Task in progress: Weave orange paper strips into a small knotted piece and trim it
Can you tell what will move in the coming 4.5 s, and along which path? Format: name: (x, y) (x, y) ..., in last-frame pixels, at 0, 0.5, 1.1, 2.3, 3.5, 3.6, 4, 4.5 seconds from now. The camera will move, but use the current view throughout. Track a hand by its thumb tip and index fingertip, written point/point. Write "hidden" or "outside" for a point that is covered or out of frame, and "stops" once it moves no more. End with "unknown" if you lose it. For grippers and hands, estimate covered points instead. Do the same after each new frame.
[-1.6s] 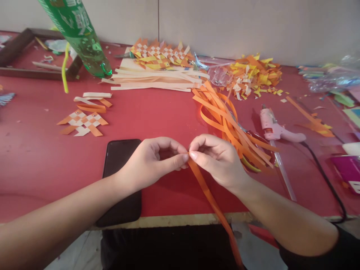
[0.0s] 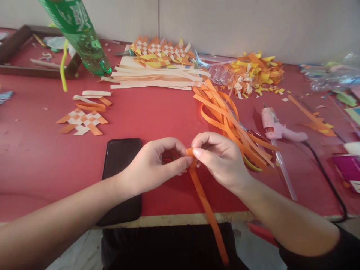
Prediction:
long orange paper strip: (206, 205) (206, 206) (204, 192) (184, 152) (144, 113) (175, 141) (201, 154) (213, 161)
left hand: (195, 159)/(188, 161) (191, 155)/(187, 157) (177, 132)/(171, 138) (187, 144)/(181, 153) (132, 99)/(126, 110) (164, 119)/(158, 130) (198, 168)/(190, 161) (172, 134)/(165, 111)
right hand: (191, 150)/(196, 154) (190, 151)/(193, 156) (189, 156)/(194, 158) (188, 156)/(192, 158) (204, 151)/(209, 152) (207, 141)/(209, 143) (194, 140)/(192, 151) (199, 151)/(206, 167)

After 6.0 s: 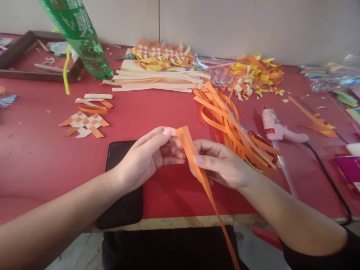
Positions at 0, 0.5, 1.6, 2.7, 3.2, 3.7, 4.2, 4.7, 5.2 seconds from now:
long orange paper strip: (210, 194) (187, 207) (209, 182) (211, 204) (210, 204) (210, 204) (207, 203) (198, 201) (197, 199)
left hand: (173, 133)/(179, 137) (193, 160)/(187, 162) (187, 148)/(181, 150) (194, 162)/(188, 161) (191, 156)/(188, 161) (192, 158)/(188, 161) (192, 160)/(187, 161) (193, 156)/(187, 162) (188, 150)/(181, 157)
right hand: (192, 159)/(195, 163) (189, 150)/(192, 157) (192, 143)/(187, 147) (190, 155)/(194, 160) (190, 155)/(194, 159) (190, 155)/(193, 159) (189, 156)/(195, 161) (192, 151)/(195, 156) (190, 153)/(198, 158)

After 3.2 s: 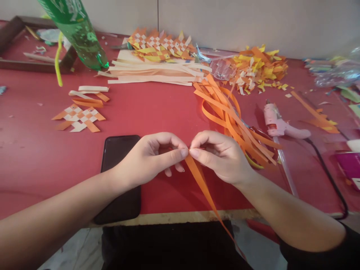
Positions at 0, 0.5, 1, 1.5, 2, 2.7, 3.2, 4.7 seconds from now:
long orange paper strip: (209, 200) (209, 200) (206, 199) (197, 196) (196, 195) (191, 189) (189, 188) (190, 179)
left hand: (191, 151)/(188, 156) (191, 153)/(187, 156) (191, 155)/(186, 156) (193, 151)/(186, 158) (187, 144)/(180, 152) stops

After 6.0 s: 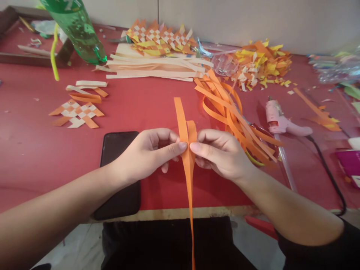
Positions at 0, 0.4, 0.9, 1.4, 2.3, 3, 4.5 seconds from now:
long orange paper strip: (190, 180) (189, 180) (199, 183) (209, 179) (193, 169) (193, 164) (192, 156)
left hand: (191, 150)/(181, 153) (187, 141)/(179, 149) (192, 149)/(190, 157) (189, 142)/(187, 156) (193, 147)/(190, 159) (194, 152)/(189, 159) (195, 152)/(191, 161)
right hand: (190, 144)/(197, 154) (190, 142)/(198, 152) (192, 140)/(194, 155) (192, 140)/(200, 151) (192, 141)/(197, 151) (194, 141)/(197, 154) (192, 147)/(201, 161)

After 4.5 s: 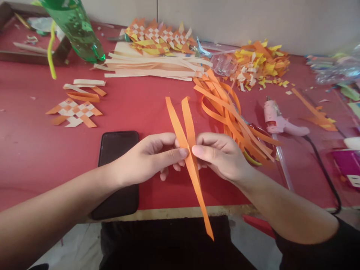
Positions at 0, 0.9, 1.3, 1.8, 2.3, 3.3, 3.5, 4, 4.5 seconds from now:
long orange paper strip: (191, 156) (189, 150) (187, 143) (186, 140) (186, 132) (184, 125) (184, 124) (184, 121) (185, 118)
left hand: (193, 151)/(189, 160) (193, 154)/(189, 162) (192, 148)/(188, 157) (188, 143)/(184, 152) (189, 147)/(186, 159) (191, 147)/(192, 156) (187, 142)/(189, 151) (189, 146)/(180, 158) (187, 144)/(179, 154)
right hand: (191, 147)/(200, 161) (189, 151)/(201, 164) (190, 142)/(196, 153) (188, 144)/(199, 157) (188, 148)/(199, 159) (188, 149)/(198, 163) (187, 146)/(198, 160) (185, 150)/(196, 159) (187, 145)/(194, 156)

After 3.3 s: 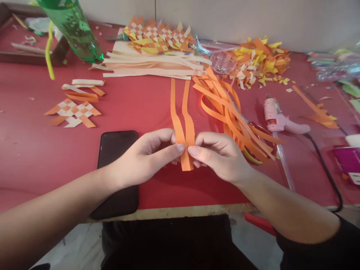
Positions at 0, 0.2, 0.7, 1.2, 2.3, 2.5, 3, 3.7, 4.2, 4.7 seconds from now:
long orange paper strip: (183, 124) (183, 123) (183, 120) (184, 117) (184, 122) (184, 121) (186, 121) (186, 117) (180, 114) (206, 139)
left hand: (190, 146)/(192, 156) (186, 141)/(189, 151) (188, 145)/(179, 157) (186, 143)/(178, 153) (190, 148)/(183, 163) (191, 147)/(188, 161) (188, 148)/(183, 161) (179, 147)/(170, 165) (181, 151)/(171, 166) (186, 177)/(181, 192)
right hand: (187, 148)/(198, 162) (186, 145)/(197, 159) (184, 149)/(196, 158) (186, 144)/(194, 156) (189, 150)/(200, 162) (190, 148)/(199, 159) (190, 148)/(199, 158) (179, 157)/(181, 148) (179, 175)/(175, 144) (221, 115)/(204, 131)

